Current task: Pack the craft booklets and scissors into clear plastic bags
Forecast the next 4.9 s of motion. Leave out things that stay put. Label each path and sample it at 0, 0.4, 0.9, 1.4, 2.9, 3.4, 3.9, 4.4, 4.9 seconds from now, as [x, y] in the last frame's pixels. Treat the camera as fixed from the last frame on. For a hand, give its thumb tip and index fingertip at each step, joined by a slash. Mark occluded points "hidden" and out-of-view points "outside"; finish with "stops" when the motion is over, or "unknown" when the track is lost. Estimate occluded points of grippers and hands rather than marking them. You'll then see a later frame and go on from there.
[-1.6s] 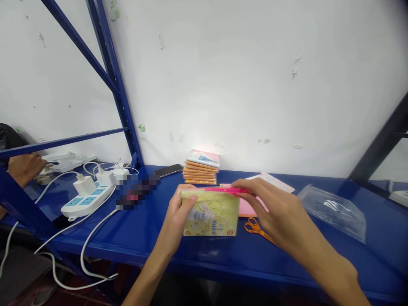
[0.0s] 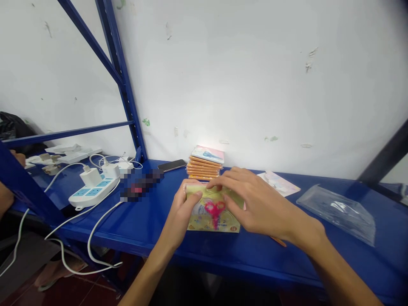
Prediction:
yellow craft booklet in clear bag: [214, 211] [214, 208] [203, 227] [202, 230] [202, 230] [202, 238] [226, 240] [253, 165] [236, 169]
pink scissors: [215, 213] [215, 216] [203, 231] [202, 231] [202, 230] [202, 236] [224, 240] [251, 164] [235, 169]
left hand: [202, 189]/[203, 188] [208, 195]/[202, 187] [195, 201]/[190, 204] [194, 204]/[196, 203] unknown
right hand: [226, 196]/[210, 189] [233, 193]/[227, 183] [222, 201]/[218, 201] [224, 203]/[221, 208] [232, 220]/[218, 217] unknown

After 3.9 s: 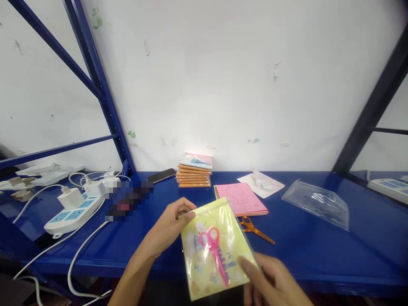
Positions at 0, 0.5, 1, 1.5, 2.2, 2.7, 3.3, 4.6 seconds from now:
yellow craft booklet in clear bag: [215, 248] [238, 168] [225, 174] [225, 176] [225, 176] [227, 174] [231, 175] [231, 175]
pink scissors: [214, 248] [236, 167] [223, 174] [224, 176] [225, 176] stops
stack of pink and colored craft sheets: [242, 199] [242, 199] [242, 199] [242, 199] [242, 199] [247, 207] [248, 223] [230, 235]
orange scissors: [255, 229] [255, 229] [255, 229] [255, 229] [255, 229] [255, 229] [272, 254] [274, 206]
left hand: [198, 212]/[195, 212] [190, 208]/[190, 210] [191, 210]/[192, 214] [190, 210]/[192, 214] [218, 216]/[215, 199] [240, 198]/[237, 189] [236, 208]/[226, 197] [215, 219]/[207, 204]

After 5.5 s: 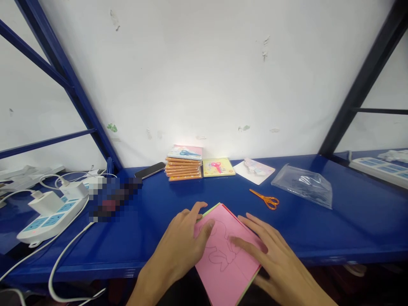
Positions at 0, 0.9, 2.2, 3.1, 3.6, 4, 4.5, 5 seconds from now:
stack of pink and colored craft sheets: [227, 253] [211, 202] [221, 211] [223, 207] [214, 201] [205, 200] [202, 200] [208, 200]
pastel cover card with rabbit design: [254, 170] [254, 170] [254, 170] [257, 162] [258, 158] [247, 172] [228, 198] [226, 205]
left hand: [209, 219]/[208, 207] [200, 200]/[192, 184] [218, 209]/[206, 196] [221, 209]/[215, 201] [212, 202]/[207, 194] [199, 197]/[195, 187] [204, 200]/[199, 192] [209, 200]/[193, 188]
right hand: [247, 266]/[232, 239] [233, 236]/[237, 195] [241, 178]/[240, 180] unknown

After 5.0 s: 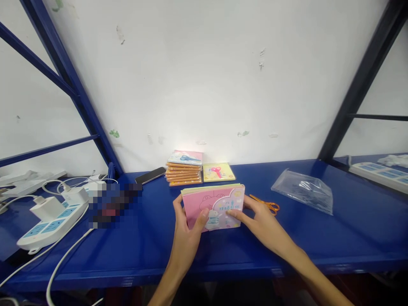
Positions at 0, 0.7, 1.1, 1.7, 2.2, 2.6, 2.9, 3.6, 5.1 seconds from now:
stack of pink and colored craft sheets: [208, 206] [211, 208] [213, 208] [202, 204] [196, 204] [180, 198] [171, 195] [179, 201] [183, 204]
pastel cover card with rabbit design: [226, 210] [229, 213] [229, 211] [221, 205] [220, 204] [202, 197] [193, 190] [199, 202] [202, 208]
clear plastic bag: [304, 190] [304, 190] [304, 190] [298, 179] hidden hidden hidden hidden [241, 202]
left hand: [209, 205]/[193, 193] [220, 217]/[213, 205] [218, 213]/[213, 207] [213, 208]/[204, 197] [209, 209]/[196, 194] [191, 199]/[177, 185] [183, 194]/[169, 181] [188, 201]/[175, 186] [190, 206]/[181, 189]
right hand: [229, 209]/[225, 200] [229, 203]/[228, 190] unknown

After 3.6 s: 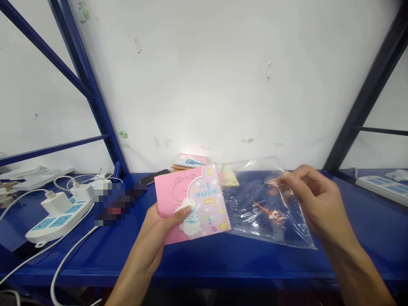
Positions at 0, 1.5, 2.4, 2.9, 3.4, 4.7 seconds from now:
stack of pink and colored craft sheets: [186, 203] [190, 207] [190, 206] [190, 207] [193, 207] [221, 174]
pastel cover card with rabbit design: [205, 205] [208, 211] [209, 210] [210, 213] [214, 213] [217, 202]
clear plastic bag: [265, 202] [258, 204] [254, 203] [257, 210] [258, 209] [217, 211]
left hand: [196, 203]/[182, 188] [197, 208]/[187, 191] [197, 209]/[187, 189] [199, 210]/[189, 190] [203, 210]/[195, 197] [198, 204]/[185, 179]
right hand: [282, 174]/[288, 189] [268, 178]/[264, 161] [263, 177]/[260, 163] [262, 181]/[259, 165] [263, 175]/[259, 168] [229, 203]/[223, 203]

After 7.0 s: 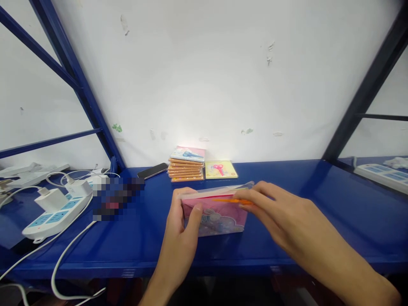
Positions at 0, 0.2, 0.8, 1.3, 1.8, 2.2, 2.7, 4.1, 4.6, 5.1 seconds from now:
stack of pink and colored craft sheets: [215, 211] [216, 213] [216, 212] [215, 215] [218, 236] [217, 236] [217, 237] [218, 237] [222, 192] [224, 167]
orange scissors: [238, 201] [245, 198] [229, 207] [228, 225] [226, 240] [225, 240] [225, 240] [225, 239] [228, 192] [230, 167]
pastel cover card with rabbit design: [217, 224] [218, 224] [219, 225] [213, 231] [214, 250] [213, 250] [213, 250] [214, 249] [220, 197] [224, 170]
clear plastic bag: [215, 212] [216, 213] [216, 213] [215, 216] [218, 238] [218, 238] [217, 239] [218, 238] [222, 193] [224, 168]
left hand: [198, 200]/[199, 196] [201, 201]/[201, 197] [202, 202]/[203, 198] [203, 200]/[197, 195] [196, 211]/[197, 206] [207, 214]/[209, 203] [209, 213]/[212, 215] [200, 211]/[203, 210] [194, 202]/[200, 210] [194, 208]/[198, 209]
right hand: [251, 205]/[233, 197] [249, 206]/[240, 194] [246, 203]/[227, 194] [239, 194]/[235, 173] [231, 202]/[228, 208] [234, 203]/[228, 207] [241, 207]/[233, 213] [266, 246]/[281, 273] unknown

